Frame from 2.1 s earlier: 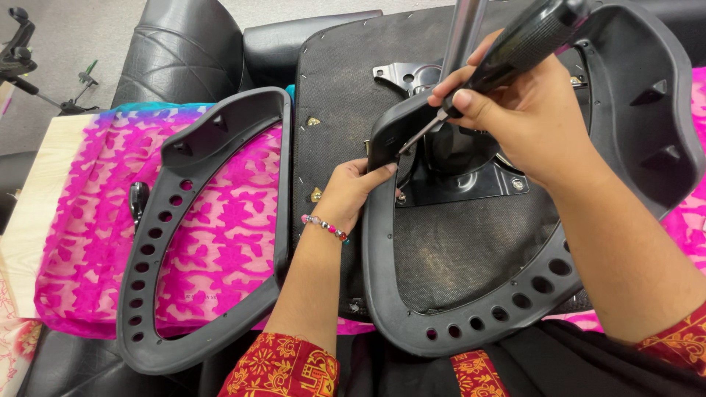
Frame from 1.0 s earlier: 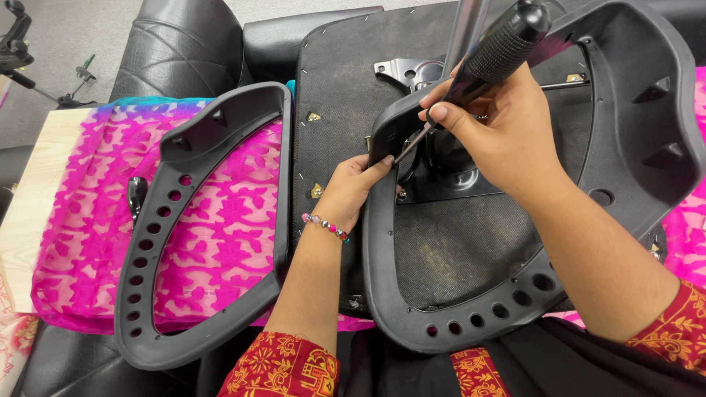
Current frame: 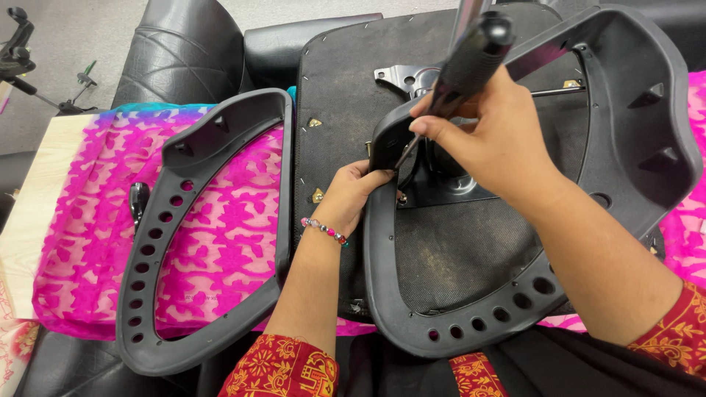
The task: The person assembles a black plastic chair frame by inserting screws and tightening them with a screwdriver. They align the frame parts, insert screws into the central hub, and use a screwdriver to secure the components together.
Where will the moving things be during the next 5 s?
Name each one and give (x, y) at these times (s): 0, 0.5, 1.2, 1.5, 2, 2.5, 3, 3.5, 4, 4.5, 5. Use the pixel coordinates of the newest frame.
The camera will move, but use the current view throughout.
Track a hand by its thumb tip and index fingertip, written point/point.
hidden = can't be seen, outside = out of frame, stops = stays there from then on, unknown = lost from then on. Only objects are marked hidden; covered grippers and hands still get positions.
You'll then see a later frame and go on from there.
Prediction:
long black-handled screwdriver: (458, 84) (383, 89) (417, 85) (399, 83) (396, 91) (378, 95) (386, 100) (374, 109) (395, 88) (367, 101) (366, 104)
left hand: (392, 171)/(398, 168) (397, 176)/(398, 167) (404, 177)/(400, 172) (405, 174)/(398, 171) (400, 176)/(399, 169) (405, 175)/(400, 170) (402, 176)/(400, 165) (407, 175)/(400, 170) stops
right hand: (416, 122)/(445, 85) (369, 133)/(383, 96) (375, 121)/(389, 118) (390, 128)/(372, 113) (363, 130)/(382, 120) (393, 126)/(383, 120) (369, 136)/(392, 119) (385, 140)/(368, 129) (369, 126)/(390, 106) (371, 131)/(346, 124) (371, 144)/(364, 117)

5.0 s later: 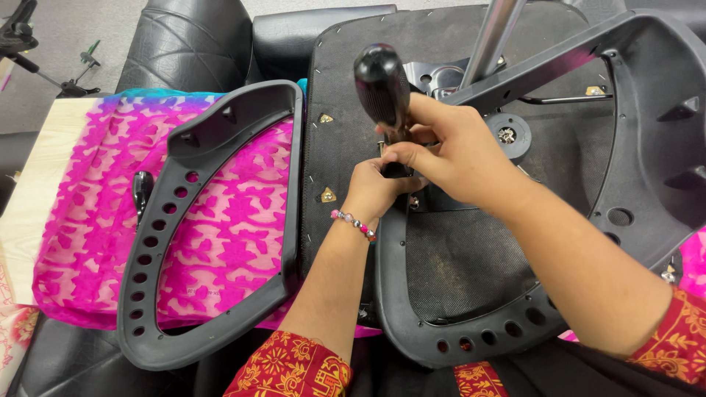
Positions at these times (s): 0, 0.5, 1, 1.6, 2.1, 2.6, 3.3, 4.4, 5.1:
long black-handled screwdriver: (387, 107) (448, 90) (438, 100) (416, 95) (447, 104) (429, 96) (439, 85) (422, 96) (382, 185)
left hand: (423, 183)/(415, 171) (420, 183)/(410, 176) (421, 183)/(412, 170) (422, 180)/(414, 175) (422, 183)/(413, 176) (423, 181)/(413, 174) (422, 183)/(411, 175) (426, 182)/(416, 172) (410, 173)/(404, 164)
right hand: (390, 149)/(383, 120) (399, 119)/(407, 122) (414, 147)/(397, 144) (374, 136)/(413, 128) (391, 155)/(383, 130) (418, 147)/(389, 137) (399, 135)/(413, 111) (367, 125)/(360, 136) (383, 213)/(362, 200)

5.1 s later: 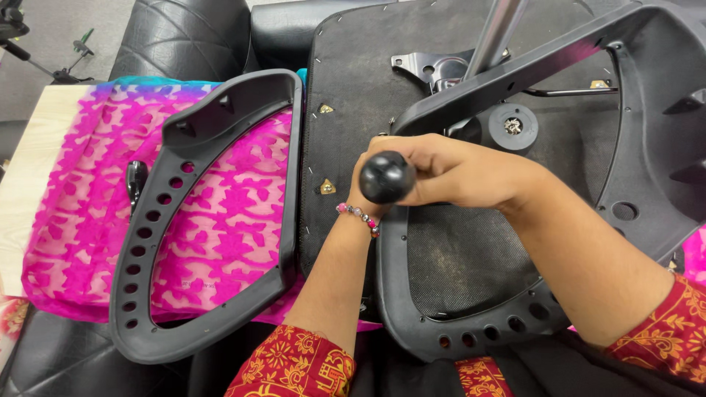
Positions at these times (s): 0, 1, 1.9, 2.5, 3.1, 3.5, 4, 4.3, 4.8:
long black-handled screwdriver: (388, 176) (434, 88) (433, 92) (431, 111) (432, 95) (430, 91) (423, 107) (449, 66) (429, 83)
left hand: (411, 166)/(406, 157) (424, 175)/(412, 168) (420, 176)/(408, 171) (420, 175)/(408, 169) (421, 178)/(410, 168) (422, 176)/(411, 169) (425, 168)/(410, 165) (422, 174)/(410, 169) (421, 173)/(411, 170)
right hand: (389, 205)/(367, 191) (419, 141)/(403, 121) (387, 136)/(414, 97) (387, 168)/(361, 135) (375, 99)/(388, 137) (377, 98)/(389, 140) (372, 105)/(381, 140) (398, 65)/(401, 105) (391, 146)/(373, 135)

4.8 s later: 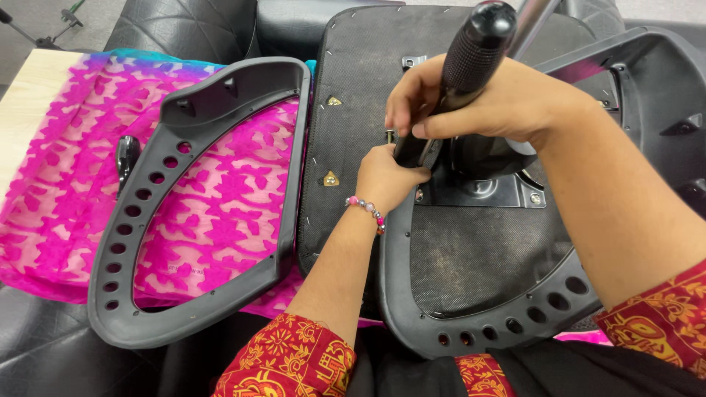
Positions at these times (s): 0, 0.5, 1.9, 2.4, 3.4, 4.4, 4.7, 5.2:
long black-handled screwdriver: (462, 79) (441, 78) (438, 74) (447, 81) (408, 103) (440, 224) (542, 236) (525, 249)
black plastic armrest frame: (635, 196) (634, 194) (631, 198) (630, 195) (632, 194) (619, 196) (625, 198) (636, 200)
left hand: (427, 174)/(416, 171) (426, 176)/(413, 174) (425, 173)/(416, 168) (426, 176)/(413, 172) (425, 177)/(416, 162) (391, 149)/(405, 152) (424, 170)/(410, 161) (438, 157)/(424, 164)
right hand: (417, 139)/(399, 127) (388, 109)/(377, 105) (384, 120)/(407, 145) (397, 85)/(413, 121) (368, 146)/(400, 161) (395, 187)/(416, 194) (476, 231)/(466, 196) (484, 242)/(492, 224)

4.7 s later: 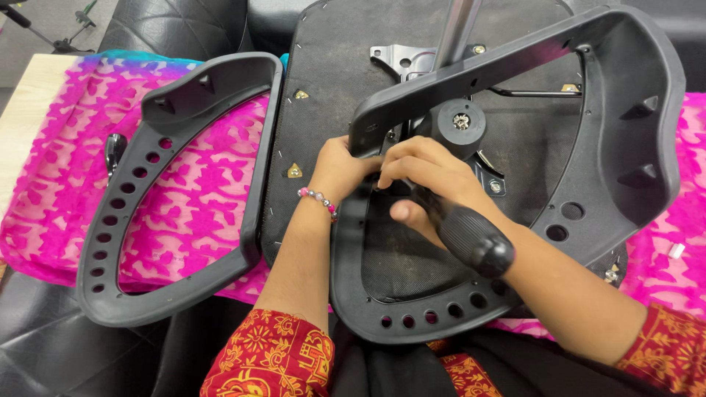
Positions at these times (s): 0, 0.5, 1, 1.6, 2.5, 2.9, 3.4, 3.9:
long black-handled screwdriver: (450, 221) (464, 236) (449, 231) (424, 216) (431, 218) (438, 218) (444, 222) (444, 222)
black plastic armrest frame: (587, 184) (598, 187) (607, 183) (600, 184) (594, 187) (589, 191) (598, 191) (611, 195)
left hand: (386, 159)/(376, 150) (394, 146)/(386, 153) (391, 156)/(385, 159) (386, 151)/(380, 156) (385, 150)/(382, 145) (387, 152)/(381, 146) (388, 152)/(381, 146) (384, 158)/(350, 124)
right hand: (384, 215)/(386, 183) (424, 229)/(432, 211) (427, 228)/(428, 210) (443, 217)/(414, 199) (438, 204)/(409, 194) (420, 213)/(408, 186) (487, 164)/(490, 152) (499, 170)/(505, 137)

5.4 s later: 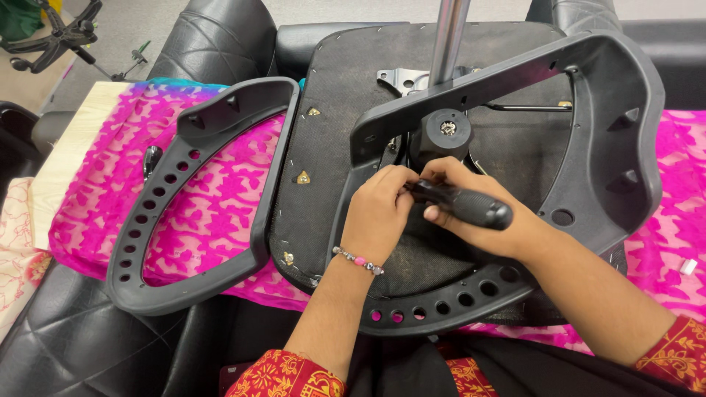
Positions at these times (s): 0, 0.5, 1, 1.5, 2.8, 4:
long black-handled screwdriver: (447, 200) (535, 170) (599, 169) (641, 156) (602, 170) (611, 197)
left hand: (407, 190)/(413, 178) (434, 198)/(430, 190) (437, 159)/(424, 135) (466, 143)/(463, 113) (467, 113)/(459, 114) (434, 122)/(433, 114)
right hand: (426, 216)/(426, 178) (461, 194)/(470, 166) (532, 149)/(548, 152) (598, 124)/(617, 133) (533, 124)/(560, 121) (529, 147)/(558, 142)

